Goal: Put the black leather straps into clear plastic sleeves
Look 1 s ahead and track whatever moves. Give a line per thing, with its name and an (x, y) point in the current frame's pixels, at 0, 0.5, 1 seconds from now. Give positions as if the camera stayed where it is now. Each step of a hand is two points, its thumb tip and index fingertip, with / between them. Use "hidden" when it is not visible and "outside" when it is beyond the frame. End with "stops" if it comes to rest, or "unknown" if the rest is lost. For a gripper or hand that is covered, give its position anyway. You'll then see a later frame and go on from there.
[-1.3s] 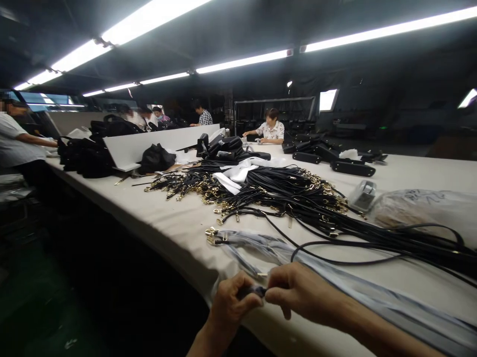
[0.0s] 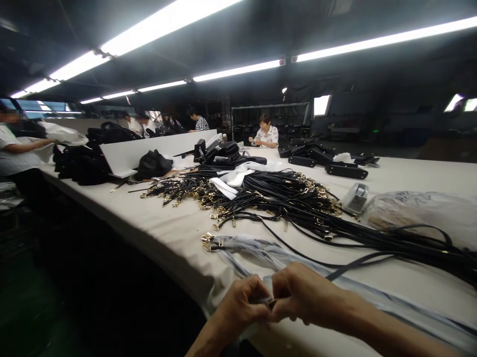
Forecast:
black leather strap with gold clasps: (339, 272) (326, 269) (335, 266)
clear plastic sleeve: (265, 305) (262, 302) (255, 298)
left hand: (268, 319)/(262, 303) (270, 320)/(261, 299) (255, 291)/(250, 305)
right hand: (279, 314)/(282, 313) (273, 305)/(269, 304) (282, 303)/(281, 308)

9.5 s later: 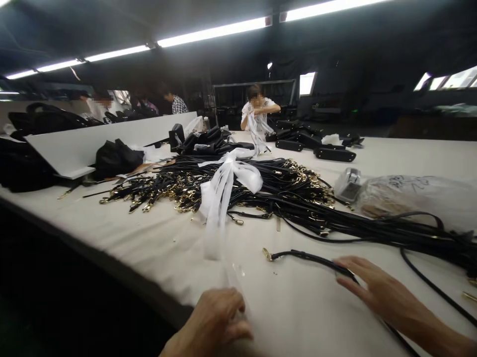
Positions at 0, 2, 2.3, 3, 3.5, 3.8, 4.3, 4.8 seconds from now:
black leather strap with gold clasps: (343, 271) (344, 316) (368, 346) outside outside outside outside outside
clear plastic sleeve: (231, 268) hidden outside outside outside outside outside outside
right hand: (331, 272)/(325, 255) (253, 285)/(258, 287) (264, 273)/(265, 280) outside/(278, 356) outside outside outside outside

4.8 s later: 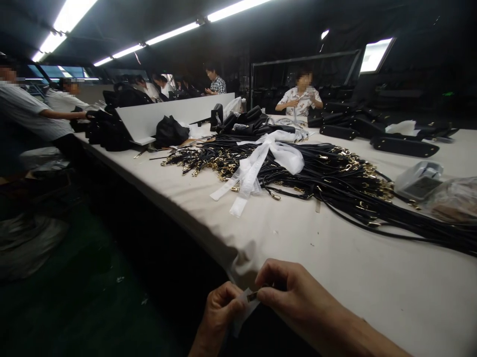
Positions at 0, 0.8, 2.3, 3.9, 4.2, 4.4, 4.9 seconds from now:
black leather strap with gold clasps: (258, 294) (351, 322) outside (465, 336) (436, 308) (418, 301) (324, 263)
clear plastic sleeve: (244, 309) (250, 290) (298, 306) (295, 323) (277, 293) (280, 315) (234, 289)
left hand: (242, 300)/(240, 312) (258, 292)/(259, 294) (319, 328)/(314, 327) (319, 351)/(312, 325) (294, 311)/(289, 312) (303, 316)/(294, 324) unknown
right hand: (263, 296)/(259, 294) (279, 302)/(278, 296) (372, 356)/outside (338, 335)/(339, 340) (349, 319)/(341, 321) (348, 326)/(338, 324) (454, 227)/outside

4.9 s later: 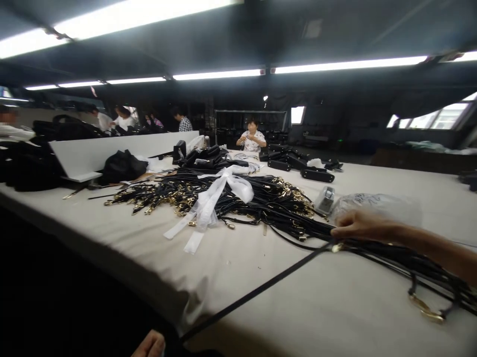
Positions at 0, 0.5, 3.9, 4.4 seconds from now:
black leather strap with gold clasps: (268, 284) (199, 230) (256, 266) (256, 266)
clear plastic sleeve: (179, 352) (121, 344) (256, 266) (256, 266)
right hand: (324, 232)/(345, 242) (250, 108)/(269, 116) (287, 243)/(285, 241) (275, 233)/(273, 234)

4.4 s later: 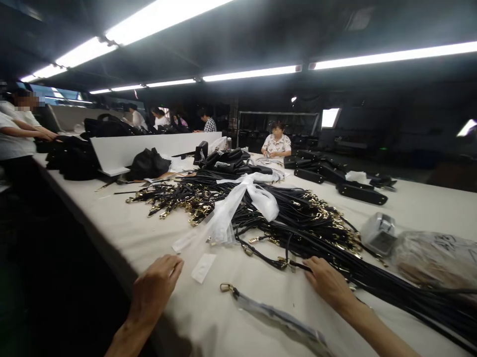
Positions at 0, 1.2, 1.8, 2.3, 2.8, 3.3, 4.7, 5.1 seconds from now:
black leather strap with gold clasps: (306, 267) (338, 327) (254, 326) (206, 347) (206, 355) outside outside outside
clear plastic sleeve: (195, 241) (171, 224) hidden outside outside outside outside outside
left hand: (179, 262)/(180, 269) (84, 272)/(80, 285) outside outside outside outside outside outside
right hand: (307, 271)/(303, 270) (281, 275)/(282, 284) (224, 324)/(213, 308) outside outside outside outside outside

